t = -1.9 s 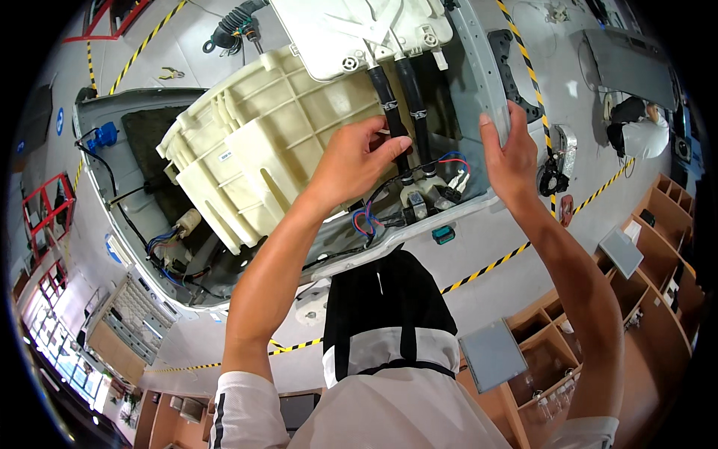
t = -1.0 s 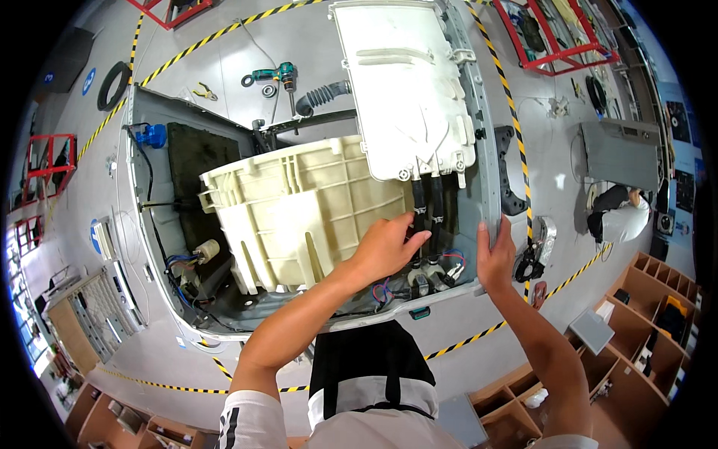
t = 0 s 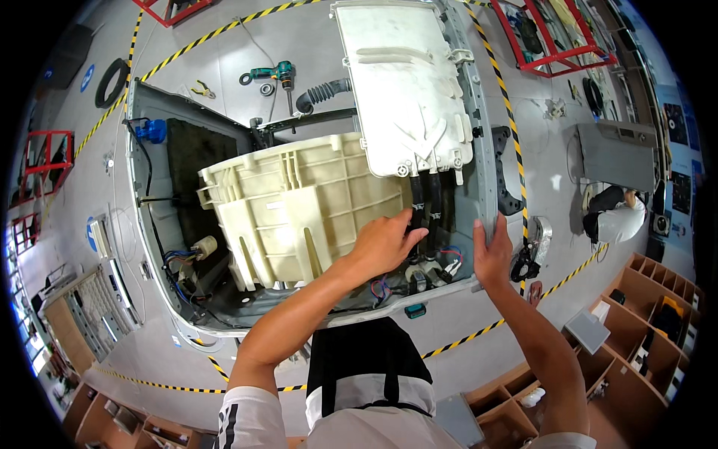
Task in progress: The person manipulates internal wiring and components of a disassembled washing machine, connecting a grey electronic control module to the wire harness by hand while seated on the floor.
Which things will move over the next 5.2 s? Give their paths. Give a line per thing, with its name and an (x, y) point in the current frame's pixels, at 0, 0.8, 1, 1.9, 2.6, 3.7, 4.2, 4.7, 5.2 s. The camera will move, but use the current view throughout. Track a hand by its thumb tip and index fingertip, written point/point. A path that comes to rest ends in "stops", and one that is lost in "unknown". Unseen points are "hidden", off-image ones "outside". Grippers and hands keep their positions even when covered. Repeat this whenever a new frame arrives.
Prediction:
left hand: (426, 233)/(407, 228) (425, 226)/(404, 228) (427, 227)/(405, 228) (429, 236)/(400, 246) (431, 237)/(402, 242) (326, 278)/(311, 243) (253, 233)/(242, 210) (291, 239)/(305, 217) (282, 194)/(314, 205)

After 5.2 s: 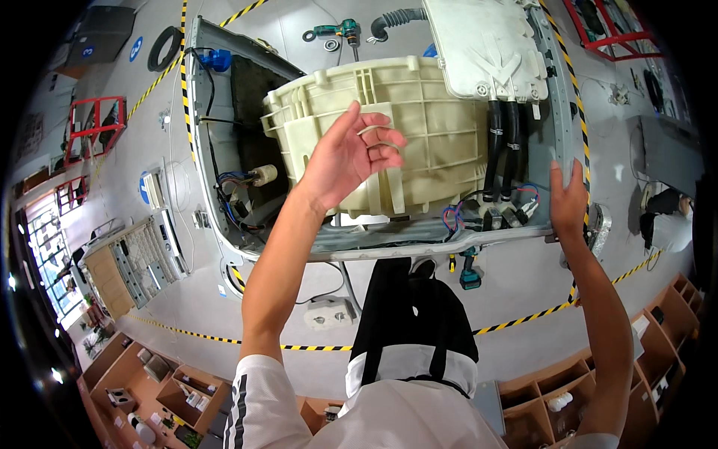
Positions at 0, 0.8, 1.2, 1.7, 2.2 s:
left hand: (356, 104)/(389, 120) (334, 79)/(334, 64) (342, 73)/(338, 65) (335, 168)/(334, 146) (326, 226)/(324, 226)

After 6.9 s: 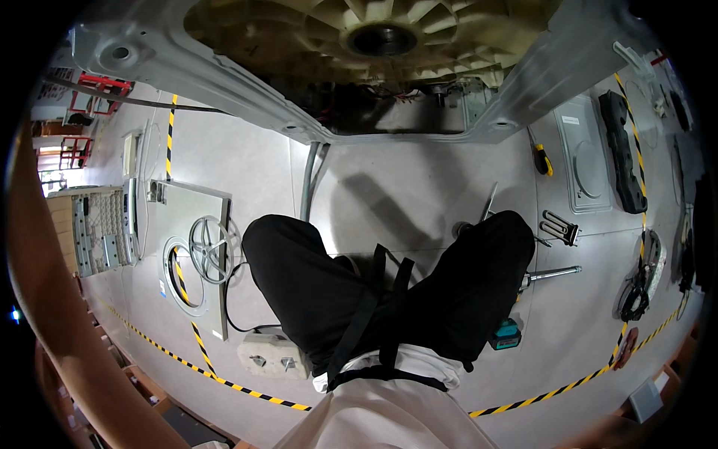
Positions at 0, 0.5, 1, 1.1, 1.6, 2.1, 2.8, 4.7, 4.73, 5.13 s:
cream plastic washer tub: (379, 39) (379, 39) (379, 39) (379, 39) (379, 39) (379, 39) (388, 53) (365, 42) stops
left hand: (237, 38)/(241, 17) (236, 43)/(250, 14) (237, 56)/(262, 25) (227, 61)/(254, 30) (242, 124)/(284, 111) (269, 73)/(285, 54) (353, 45)/(429, 23) (322, 5)/outside (322, 7)/outside (324, 13)/outside

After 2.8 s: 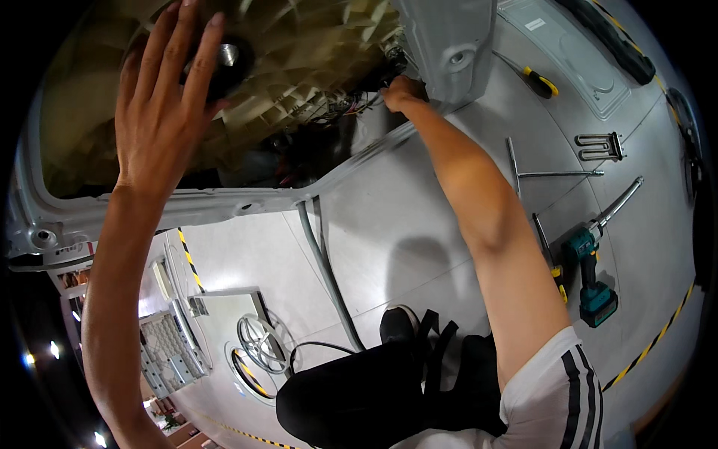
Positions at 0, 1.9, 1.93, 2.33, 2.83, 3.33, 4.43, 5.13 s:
cream plastic washer tub: (241, 73) (234, 80) (236, 79) (232, 76) (226, 71) (228, 63) (211, 77) (208, 83)
left hand: (216, 93)/(231, 8) (178, 78)/(194, 5) (179, 79)/(194, 5) (186, 83)/(197, 5) (167, 69)/(185, 2) (158, 73)/(179, 3) (167, 75)/(186, 6) (172, 94)/(176, 14)
right hand: (381, 87)/(395, 100) (374, 91)/(390, 92) (374, 91)/(390, 92) (376, 90)/(387, 92) (377, 93)/(381, 106) (373, 93)/(378, 110) (376, 93)/(382, 109) (376, 92)/(380, 104)

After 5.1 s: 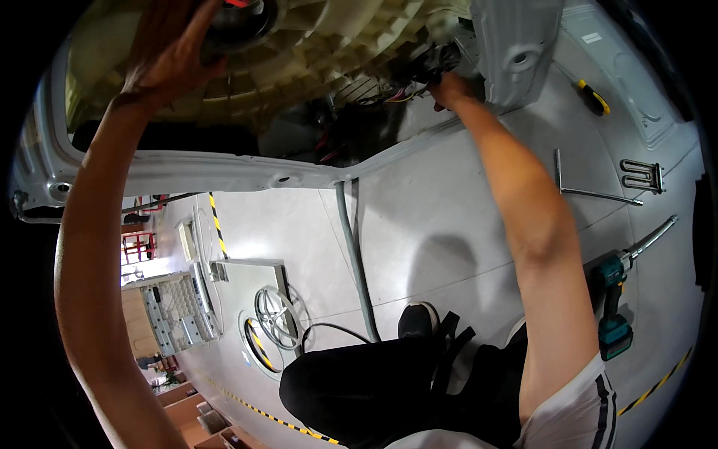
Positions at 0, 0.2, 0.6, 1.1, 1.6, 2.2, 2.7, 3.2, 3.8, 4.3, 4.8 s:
cream plastic washer tub: (258, 51) (272, 43) (277, 38) (291, 30) (281, 32) (285, 39) stops
wire harness with connectors: (413, 83) (416, 83) (419, 83) (429, 79) (419, 85) (416, 91) (408, 89) stops
left hand: (219, 59)/outside (223, 60)/outside (214, 45)/outside (223, 56)/outside (242, 65)/outside (283, 100)/(315, 27) (402, 357)/(408, 320) (436, 382)/(449, 354) (437, 402)/(451, 388) (428, 407)/(447, 391) (423, 397)/(444, 381)
right hand: (430, 82)/(433, 94) (433, 84)/(436, 98) (433, 85)/(435, 94) (435, 84)/(437, 91) (436, 84)/(446, 86) (439, 85)/(450, 81) (428, 95)/(441, 91) (417, 123)/(419, 114) (459, 163)/(443, 122) stops

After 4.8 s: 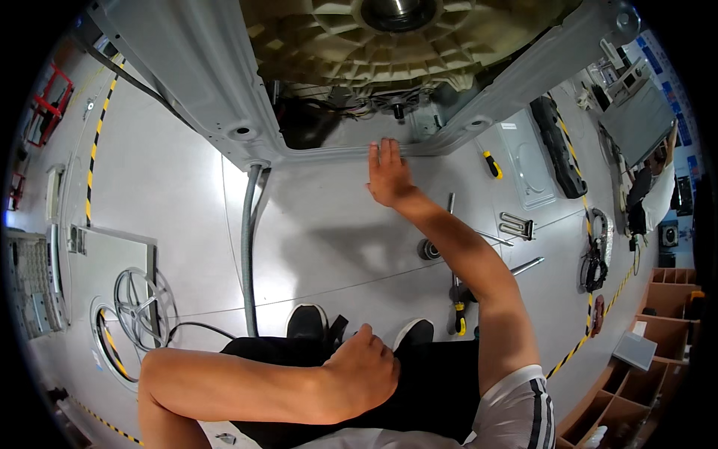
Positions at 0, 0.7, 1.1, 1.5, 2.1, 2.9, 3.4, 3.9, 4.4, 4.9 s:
left hand: (371, 379)/(384, 360) (373, 362)/(382, 344) (372, 346)/(382, 326) (377, 345)/(381, 322) (361, 323)/(356, 300) (325, 352)/(313, 324) (330, 346)/(320, 313) (330, 334)/(321, 302) (331, 337)/(322, 308) (336, 339)/(328, 303)
right hand: (370, 183)/(375, 145) (373, 176)/(374, 144) (346, 140)/(347, 129) (321, 126)/(332, 127) (307, 120)/(316, 117) (295, 76)/(287, 87) (316, 84)/(303, 92) (301, 99)/(295, 111) (310, 107)/(305, 112) (309, 121)/(307, 120)

